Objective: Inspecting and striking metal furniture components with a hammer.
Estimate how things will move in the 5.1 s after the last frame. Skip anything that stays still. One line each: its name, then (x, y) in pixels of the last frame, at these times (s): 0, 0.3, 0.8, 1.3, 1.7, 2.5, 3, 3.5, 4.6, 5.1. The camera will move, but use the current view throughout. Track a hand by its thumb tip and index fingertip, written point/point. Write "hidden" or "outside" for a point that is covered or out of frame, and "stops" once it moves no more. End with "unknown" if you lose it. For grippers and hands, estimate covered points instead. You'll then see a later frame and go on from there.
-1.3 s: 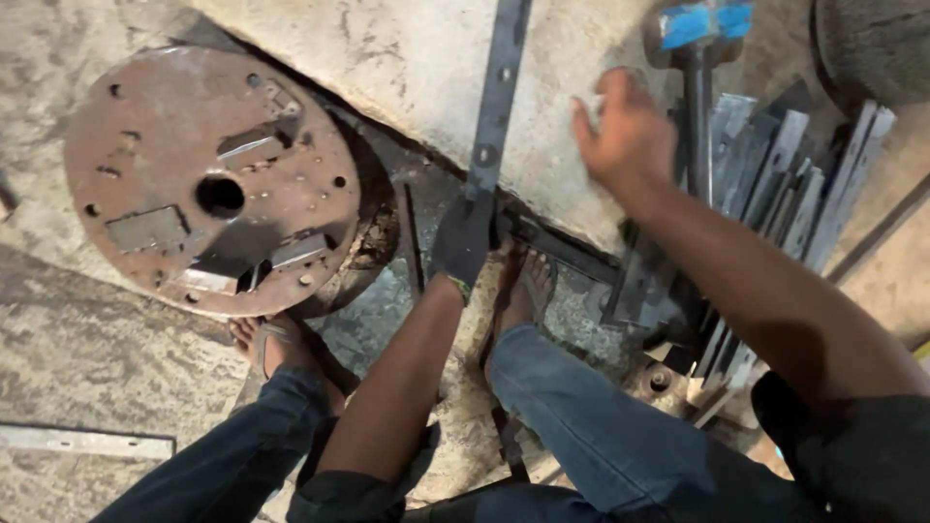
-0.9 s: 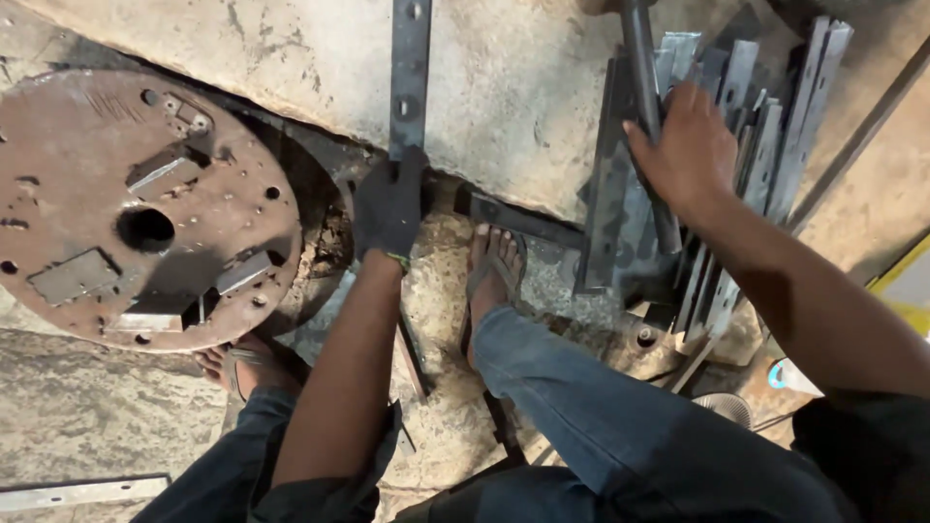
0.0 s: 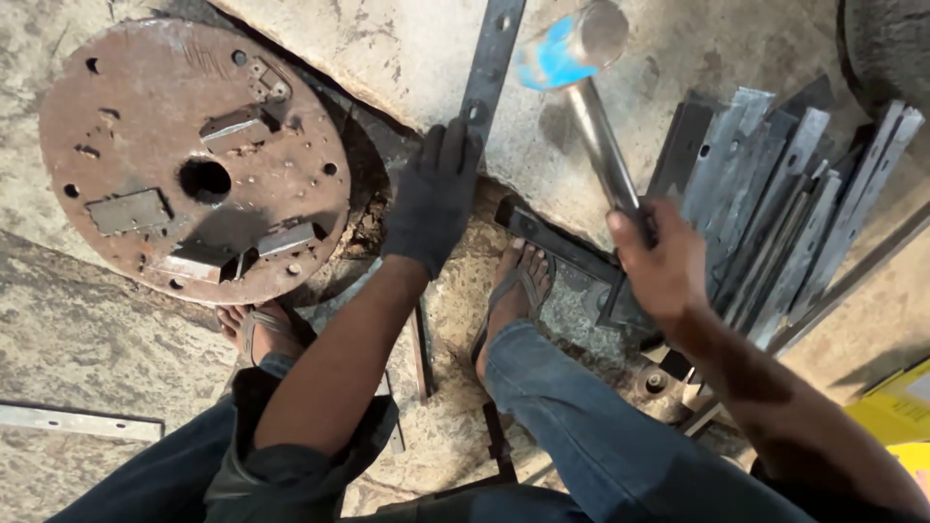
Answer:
gray flat metal bar with holes: (494, 51) (488, 73) (500, 24) (501, 18) (498, 39) (499, 24) (502, 19) (501, 25) (499, 36) (505, 63)
blue-headed hammer: (593, 119) (556, 112) (541, 129) (536, 130) (609, 87) (590, 11) outside outside (671, 86) (653, 97)
left hand: (460, 172)/(470, 129) (461, 181)/(471, 134) (459, 186)/(468, 139) (466, 188)/(469, 139) (460, 184)/(471, 137) (462, 186)/(473, 141) (462, 188)/(473, 145) (464, 188)/(473, 149) (482, 181)/(451, 159) (482, 196)/(477, 203)
right hand: (619, 215)/(631, 220) (585, 190)/(610, 182) (574, 200)/(602, 192) (570, 202)/(598, 193) (606, 167)/(628, 162) (597, 112)/(623, 125) (599, 75)/(627, 95) (607, 20)/(630, 45) (672, 162)/(716, 145) (596, 199)/(633, 175)

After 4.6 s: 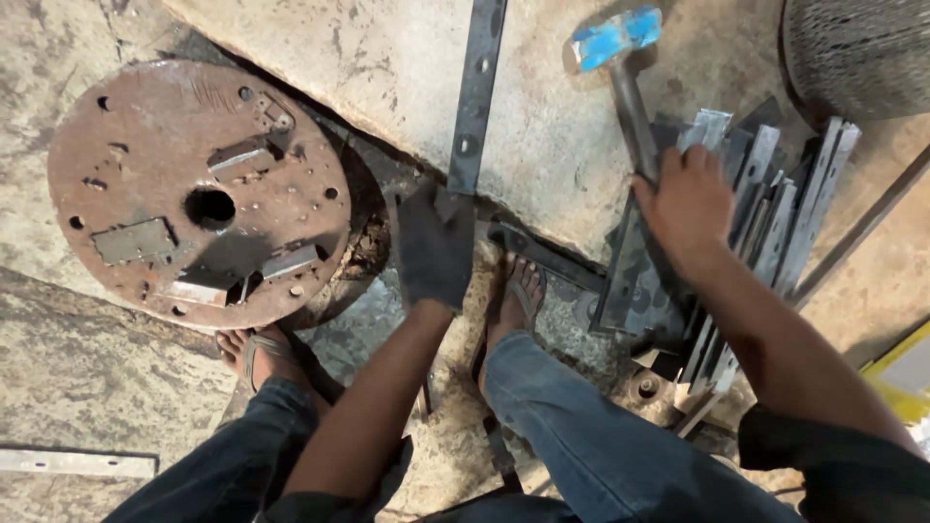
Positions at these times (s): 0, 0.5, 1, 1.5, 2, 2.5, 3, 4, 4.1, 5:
gray flat metal bar with holes: (481, 70) (487, 92) (495, 198) (512, 253) (539, 342) (656, 303) (540, 329) (556, 365) (565, 358) (535, 347)
blue-headed hammer: (632, 109) (470, 225) stops
long rusty metal bar: (426, 389) (426, 389) (426, 389) (418, 314) (446, 308) (545, 404) outside outside outside outside
left hand: (472, 198)/(442, 180) (472, 212)/(466, 219) (524, 324)/(515, 317) (425, 302)/(398, 300) (450, 305)/(448, 297) (522, 308)/(544, 243) (519, 451)/(517, 314) (467, 500)/(474, 306) (471, 477)/(463, 298) (459, 431)/(455, 267)
right hand: (639, 175)/(676, 159) (575, 209)/(607, 187) (487, 210)/(527, 198) (538, 456)/(535, 369) (530, 507)/(541, 437) (575, 470)/(639, 411) (518, 427)/(520, 366) (561, 436)/(519, 341) (566, 431)/(526, 338) (556, 405)/(523, 321)

